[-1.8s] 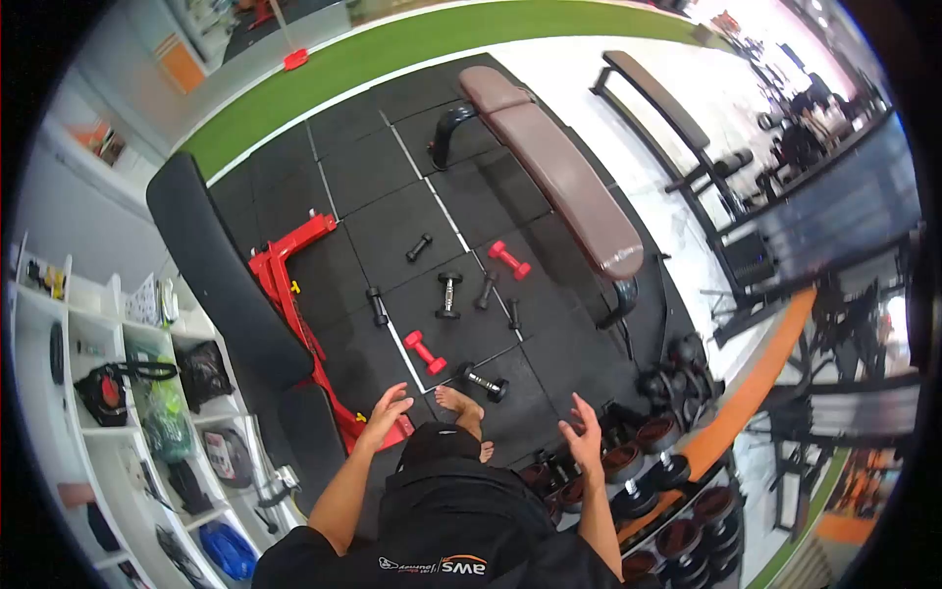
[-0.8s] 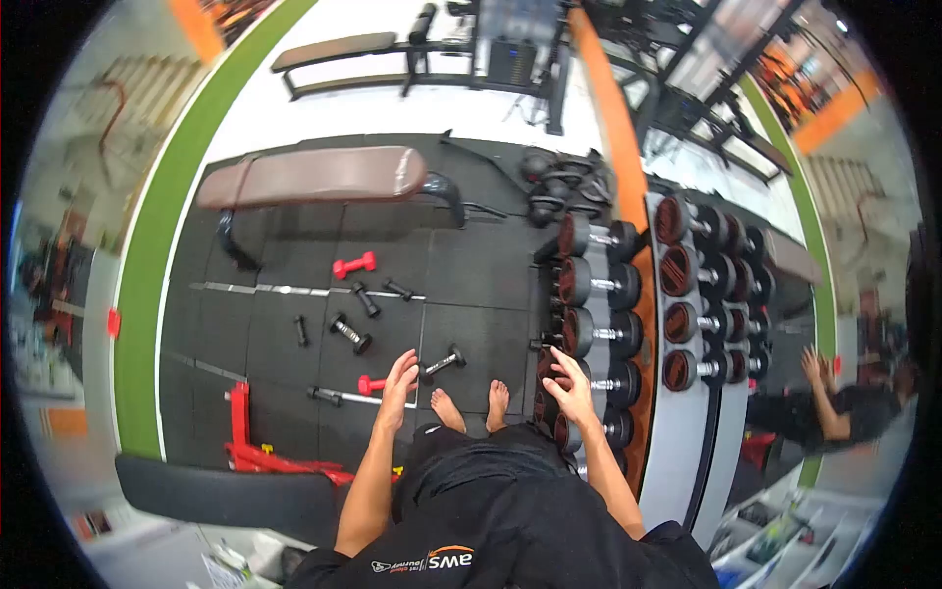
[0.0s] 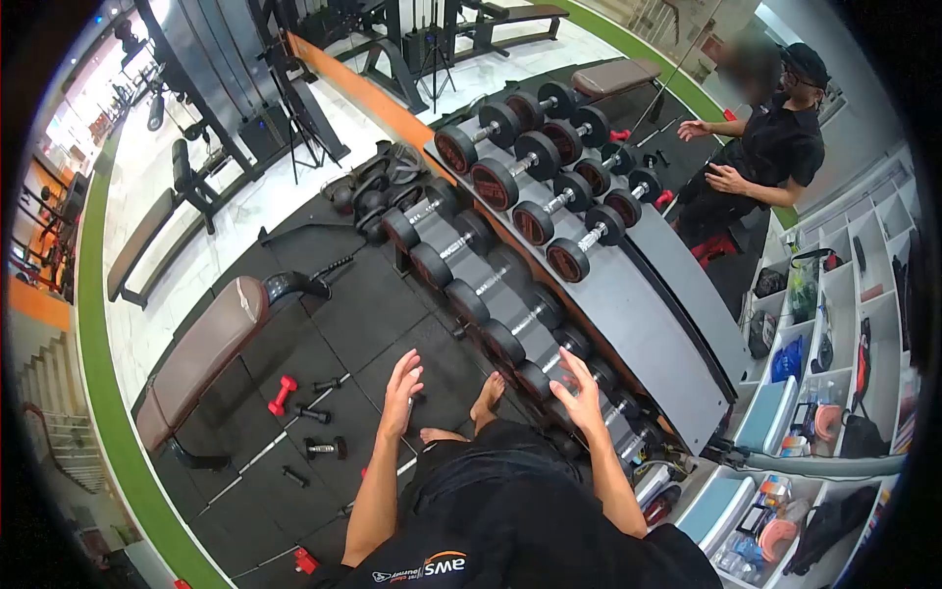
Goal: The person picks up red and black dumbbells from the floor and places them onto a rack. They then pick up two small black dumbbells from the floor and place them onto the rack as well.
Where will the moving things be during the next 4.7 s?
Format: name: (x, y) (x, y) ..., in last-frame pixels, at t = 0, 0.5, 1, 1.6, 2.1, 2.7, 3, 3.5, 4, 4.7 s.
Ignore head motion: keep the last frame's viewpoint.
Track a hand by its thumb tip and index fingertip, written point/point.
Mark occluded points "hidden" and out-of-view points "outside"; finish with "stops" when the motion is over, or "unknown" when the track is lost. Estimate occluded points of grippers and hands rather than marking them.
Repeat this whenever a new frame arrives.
5 kg black dumbbell with chrome handle: (552, 208) (552, 208) (552, 208) (552, 208) (552, 208) (552, 208) (552, 208) (552, 208) (556, 209) (543, 227)
left hand: (414, 371)/(414, 352) (488, 295)/(483, 278) (544, 248)/(540, 234) (570, 209)/(573, 183) (559, 223)/(571, 198) (560, 223)/(566, 201) (560, 223)/(565, 203) (560, 223)/(566, 200) (571, 214)/(569, 183) (579, 206)/(571, 214)
right hand: (553, 385)/(564, 350) (595, 338)/(607, 307) (607, 309)/(618, 284) (581, 240)/(601, 236) (584, 223)/(589, 237) (594, 220)/(586, 235) stops

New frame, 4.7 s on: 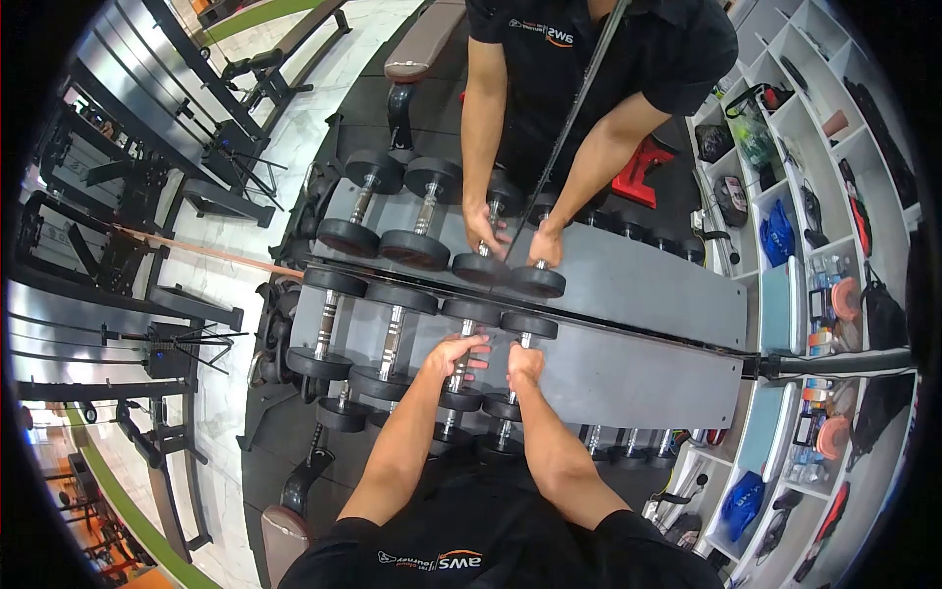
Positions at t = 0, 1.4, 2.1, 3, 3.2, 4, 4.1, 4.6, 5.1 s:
5 kg black dumbbell with chrome handle: (462, 355) (465, 354) (465, 354) (463, 371) (464, 391) (441, 485) (438, 499) (423, 548) outside
5 kg black dumbbell with chrome handle: (520, 364) (523, 367) (528, 367) (530, 366) (530, 365) (534, 368) (536, 370) (560, 433) (546, 502)
left hand: (486, 338)/(482, 334) (483, 341)/(477, 349) (482, 341)/(476, 350) (481, 355)/(474, 361) (481, 372)/(473, 380) (449, 479)/(442, 495) (443, 496)/(440, 506) (420, 550)/(415, 556) outside
right hand: (515, 345)/(515, 358) (513, 346)/(516, 357) (518, 345)/(522, 356) (523, 347)/(526, 355) (523, 347)/(526, 355) (522, 351)/(531, 358) (526, 354)/(535, 361) (540, 425)/(557, 432) (526, 502)/(547, 502)

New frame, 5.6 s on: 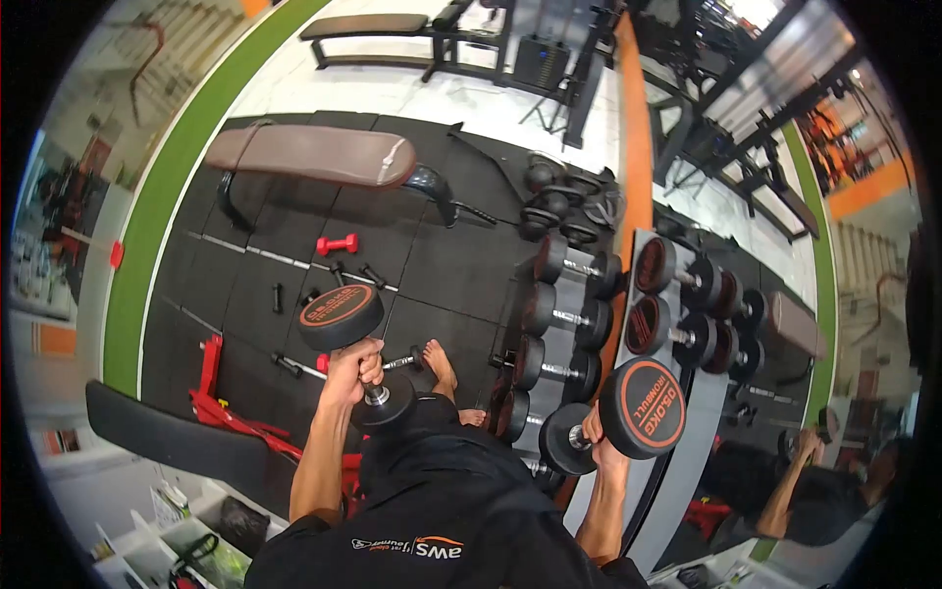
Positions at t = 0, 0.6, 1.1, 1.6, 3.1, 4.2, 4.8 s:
5 kg black dumbbell with chrome handle: (364, 362) (276, 346) (275, 367) (287, 359) (350, 227) (335, 204) (303, 252)
5 kg black dumbbell with chrome handle: (605, 426) (537, 297) (484, 178) (401, 130) (224, 128) (225, 181) (248, 223)
left hand: (378, 342)/(367, 347) (269, 316)/(269, 332) (255, 334)/(255, 345) (258, 322)/(259, 331) (320, 227)/(323, 234) (312, 222)/(322, 234) (293, 253)/(299, 260)
right hand: (606, 408)/(597, 421) (515, 287)/(518, 288) (470, 188)/(470, 182) (399, 143)/(393, 139) (235, 133)/(225, 142) (236, 177)/(232, 185) (259, 220)/(257, 224)

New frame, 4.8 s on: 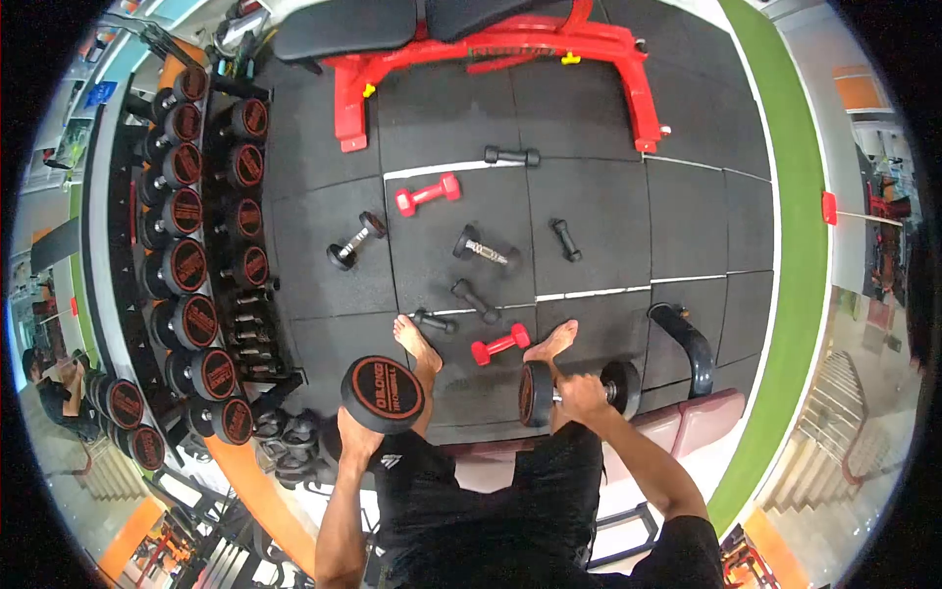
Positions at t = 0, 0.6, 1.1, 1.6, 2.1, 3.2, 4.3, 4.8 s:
5 kg black dumbbell with chrome handle: (368, 415) (420, 334) (423, 325) (408, 290) stops
5 kg black dumbbell with chrome handle: (578, 392) (565, 316) (557, 306) (558, 304) (559, 302) stops
left hand: (394, 405)/(384, 393) (440, 330)/(433, 316) (443, 324)/(434, 309) (421, 281)/(417, 276) (410, 278)/(403, 276) (484, 367)/(483, 327) (390, 424)/(356, 391) (336, 464)/(306, 438)
right hand: (560, 400)/(563, 391) (551, 320)/(556, 315) (548, 304)/(552, 301) (549, 303)/(550, 298) (550, 301)/(551, 297) (589, 387)/(603, 338) (598, 429)/(606, 363) (434, 487)/(399, 428)

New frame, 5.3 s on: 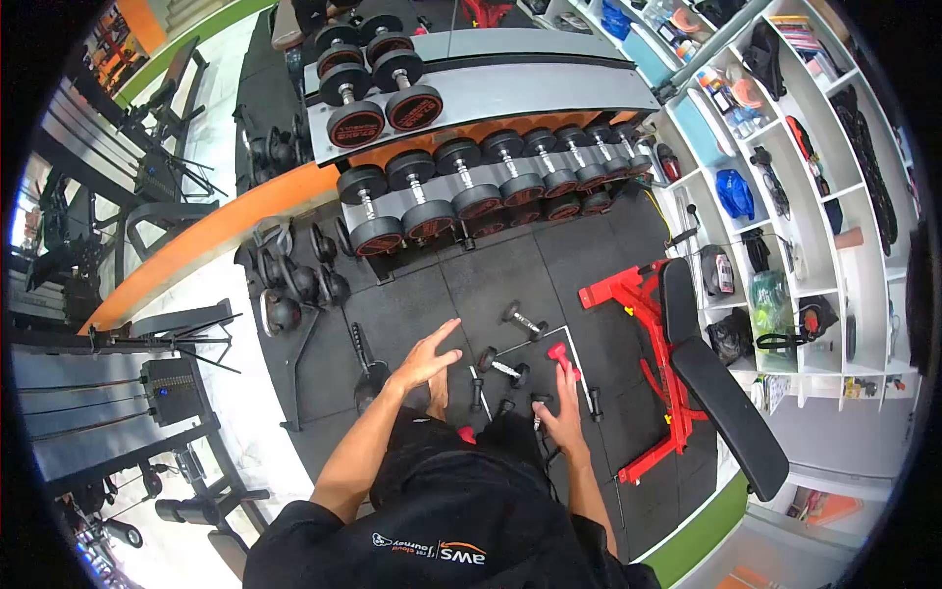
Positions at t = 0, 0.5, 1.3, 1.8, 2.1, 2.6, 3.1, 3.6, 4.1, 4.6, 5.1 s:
large black dumbbell with chrome handle: (406, 90) (406, 90) (406, 90) (406, 90) (406, 90) (406, 90) (406, 90) (408, 84) (417, 85) (423, 103) (421, 108)
left hand: (460, 356)/(459, 320) (420, 333)/(411, 299) (475, 194)/(462, 170) (448, 132)/(431, 116) (403, 88)/(386, 71) (371, 81)/(354, 65) (372, 96)/(353, 85) (376, 94)/(358, 82) stops
right hand: (535, 405)/(562, 365) (505, 352)/(523, 301) (528, 221)/(538, 181) (485, 145)/(487, 106) (451, 110)/(450, 75) (405, 92)/(399, 60) (412, 105)/(394, 80) (427, 96)/(406, 75) (442, 89)/(426, 75) (414, 68)/(416, 81) (399, 77)/(400, 89)

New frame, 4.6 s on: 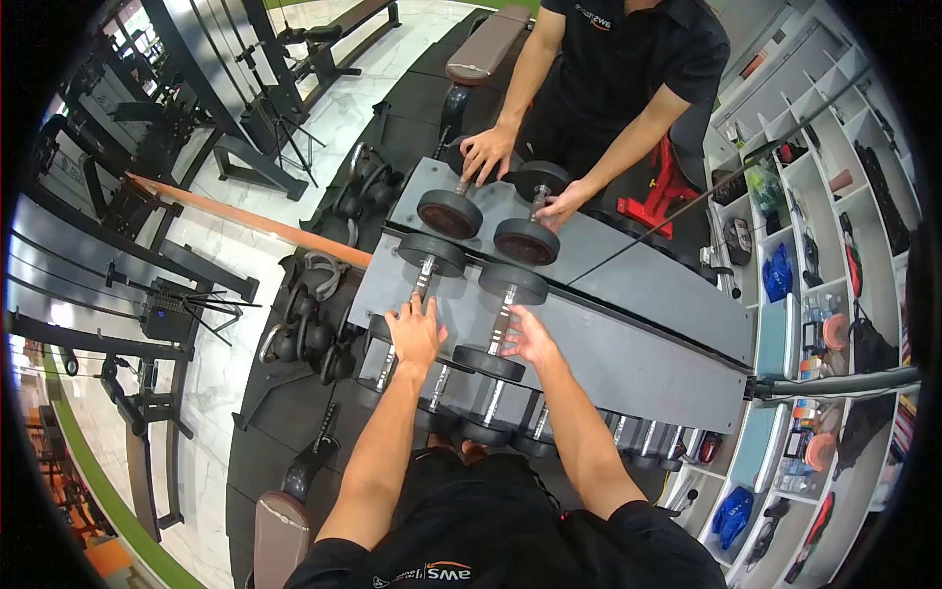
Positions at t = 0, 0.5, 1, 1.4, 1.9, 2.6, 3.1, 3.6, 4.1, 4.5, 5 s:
large black dumbbell with chrome handle: (419, 290) (422, 291) (421, 291) (422, 291) (421, 291) (425, 298) (425, 296) (427, 300) (428, 302) (428, 302) (415, 318)
left hand: (440, 327)/(429, 297) (442, 327)/(432, 298) (445, 327)/(436, 301) (444, 326)/(435, 299) (443, 309)/(420, 270) (450, 280)/(453, 284) (453, 274)/(433, 284) (445, 284)/(435, 288) (446, 284)/(436, 289) (446, 284)/(437, 287) (434, 298)/(424, 302)
right hand: (507, 305)/(504, 310) (488, 294)/(483, 303) (484, 291)/(478, 302) (482, 293)/(488, 303) (484, 295)/(488, 303) (485, 292)/(490, 302) (485, 293)/(491, 303) (486, 297)/(486, 307) (490, 296)/(487, 306) stops

